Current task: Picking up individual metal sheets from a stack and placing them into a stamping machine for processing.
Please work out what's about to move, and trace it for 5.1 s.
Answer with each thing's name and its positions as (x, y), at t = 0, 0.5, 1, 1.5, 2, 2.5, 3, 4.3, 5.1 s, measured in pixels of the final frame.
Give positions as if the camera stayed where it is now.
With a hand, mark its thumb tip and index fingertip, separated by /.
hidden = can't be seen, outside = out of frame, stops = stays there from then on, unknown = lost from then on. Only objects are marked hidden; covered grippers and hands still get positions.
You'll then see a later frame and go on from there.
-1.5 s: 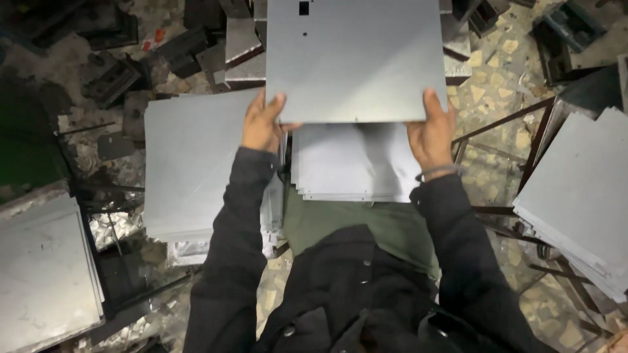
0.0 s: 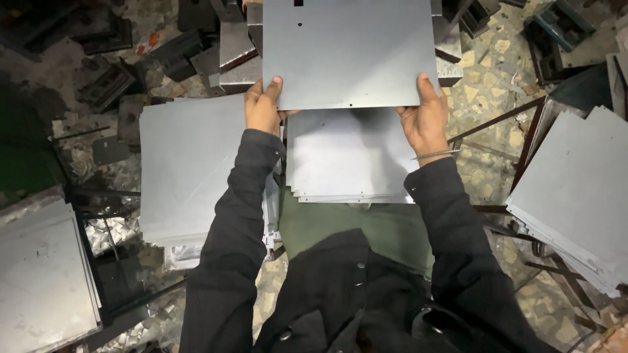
grey metal sheet with square cutout: (348, 34) (349, 33) (357, 61) (357, 122) (353, 141) stops
grey metal sheet with square cutout: (203, 167) (203, 167) (203, 167) (158, 205) (209, 132) (345, 57) (343, 40) (350, 53) (360, 73)
left hand: (274, 79)/(276, 78) (274, 76)/(277, 75) (206, 131)/(186, 124) (92, 283)/(77, 284) (133, 211)/(125, 200) (278, 116)/(270, 107) (269, 104)/(261, 102) (334, 107)/(325, 95) (268, 118)/(285, 105)
right hand: (424, 75)/(425, 72) (426, 75)/(424, 72) (367, 131)/(371, 149) (373, 199)/(360, 212) (321, 244)/(305, 212) (376, 116)/(375, 109) (370, 88)/(366, 86) (429, 118)/(404, 112) (394, 143)/(395, 125)

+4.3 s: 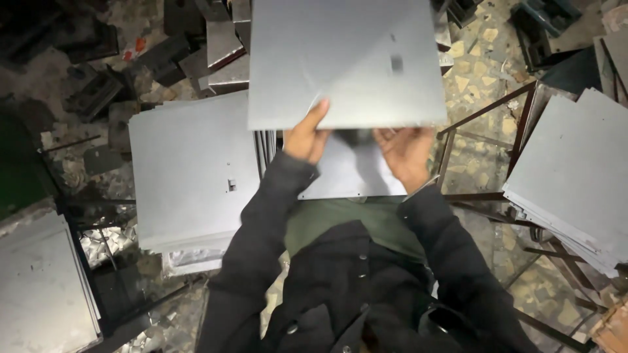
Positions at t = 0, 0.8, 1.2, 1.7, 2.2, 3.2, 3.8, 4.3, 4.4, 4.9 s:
grey metal sheet with square cutout: (345, 49) (356, 70) (347, 49) (348, 28) (349, 29) (362, 123) (362, 137) stops
grey metal sheet with square cutout: (196, 165) (196, 165) (196, 165) (196, 165) (196, 165) (181, 210) (346, 81) (356, 40) (355, 37) (351, 31)
left hand: (331, 103)/(322, 92) (265, 117)/(281, 103) (268, 94)/(272, 84) (271, 66)/(259, 70) (270, 68)/(258, 71) (119, 278)/(138, 302) (270, 124)/(272, 128) (281, 77)/(272, 82) (271, 70)/(263, 76) (248, 68)/(263, 81)
right hand: (427, 112)/(401, 107) (392, 138)/(393, 120) (375, 112)/(376, 102) (375, 82)/(373, 78) (375, 81)/(376, 76) (387, 187)/(366, 200) (369, 138)/(368, 128) (375, 93)/(374, 92) (372, 87)/(373, 85) (371, 84)/(374, 81)

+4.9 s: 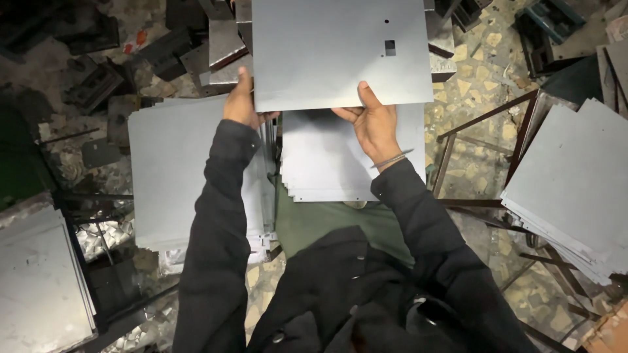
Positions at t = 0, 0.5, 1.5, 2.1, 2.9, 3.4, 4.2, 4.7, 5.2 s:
grey metal sheet with square cutout: (341, 29) (342, 28) (348, 62) (339, 34) (339, 34) (340, 34) (354, 122) (352, 133) (352, 133)
grey metal sheet with square cutout: (193, 167) (193, 167) (193, 167) (193, 167) (193, 167) (193, 167) (172, 185) (324, 69) (341, 30)
left hand: (241, 65)/(256, 79) (328, 89)/(324, 87) (270, 111)/(271, 96) (251, 86)/(263, 88) (253, 87)/(259, 87) (258, 88)/(262, 90) (103, 233)/(118, 244) (256, 89)/(259, 105) (264, 49)/(260, 51)
right hand: (364, 83)/(366, 80) (380, 99)/(366, 95) (403, 115)/(397, 108) (387, 80)/(376, 77) (388, 76)/(382, 78) (359, 98)/(353, 106) (365, 193)/(353, 200) (362, 126)/(348, 127) (367, 81)/(361, 77)

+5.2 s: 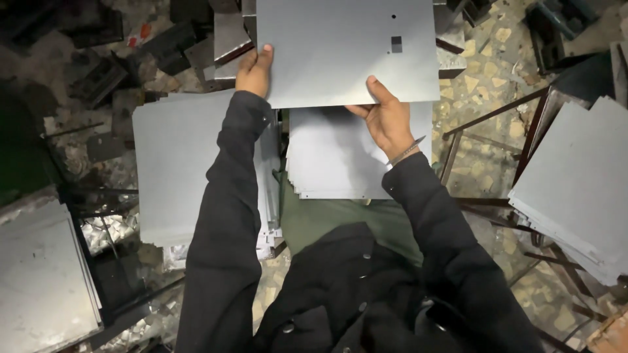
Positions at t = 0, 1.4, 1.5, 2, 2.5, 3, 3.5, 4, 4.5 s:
grey metal sheet with square cutout: (347, 29) (383, 115) (350, 139) (356, 55) (346, 26) (352, 25) (353, 27) (352, 55) (360, 114)
grey metal sheet with square cutout: (198, 164) (198, 164) (198, 164) (198, 164) (198, 164) (198, 164) (198, 164) (198, 164) (174, 209)
left hand: (267, 49)/(263, 51) (270, 87)/(271, 85) (274, 77)/(275, 71) (279, 100)/(282, 87) (266, 60)/(272, 61) (268, 64)/(276, 69) (270, 65)/(277, 69) (205, 108)/(201, 95) (125, 256)/(129, 274)
right hand: (373, 81)/(366, 78) (480, 104)/(451, 96) (477, 97)/(453, 92) (385, 123)/(379, 114) (380, 72)/(372, 72) (380, 77)/(373, 73) (381, 76)/(375, 75) (369, 125)/(371, 142) (379, 173)/(363, 190)

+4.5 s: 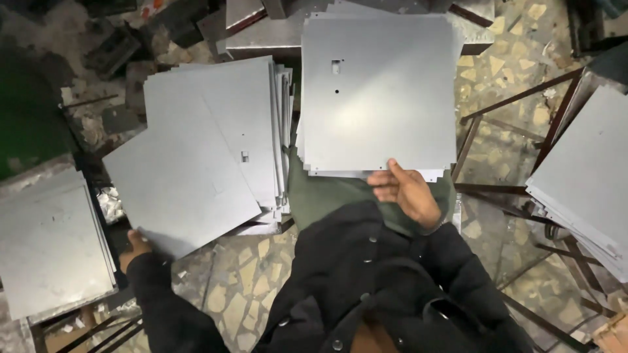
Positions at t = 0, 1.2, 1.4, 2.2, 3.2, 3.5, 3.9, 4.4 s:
grey metal sheet with square cutout: (379, 93) (391, 123) stops
grey metal sheet with square cutout: (182, 181) (371, 0) outside outside (380, 25) (371, 10) outside outside
left hand: (135, 224)/(138, 242) (273, 19)/(264, 24) (274, 16)/(269, 20) (341, 66)/(339, 63) (279, 72)/(280, 60) (272, 50)/(266, 48) (273, 60)/(280, 62) (273, 64)/(279, 64)
right hand: (393, 158)/(375, 175) (389, 60)/(380, 58) (388, 58)/(381, 55) (420, 92)/(383, 93) (424, 89)/(426, 80) (411, 72)/(417, 63) (423, 46)/(424, 38) (423, 51)/(426, 43)

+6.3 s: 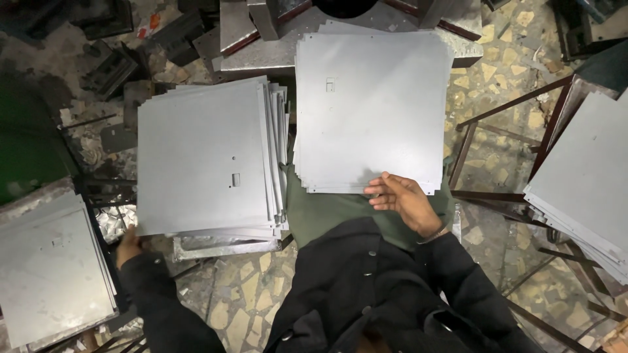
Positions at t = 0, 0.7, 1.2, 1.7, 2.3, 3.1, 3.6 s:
grey metal sheet with square cutout: (202, 157) (318, 64) (354, 9) (358, 5) (356, 4) (334, 126) (354, 36)
left hand: (134, 223)/(142, 232) (234, 156)/(229, 150) (281, 74)/(275, 70) (284, 68)/(279, 64) (332, 76)/(329, 68) (241, 50)/(260, 57) (277, 85)/(274, 64)
right hand: (385, 174)/(371, 183) (350, 187)/(349, 144) (386, 60)/(378, 61) (388, 54)/(381, 59) (398, 70)/(381, 74) (445, 103)/(434, 107) (394, 112)/(387, 108)

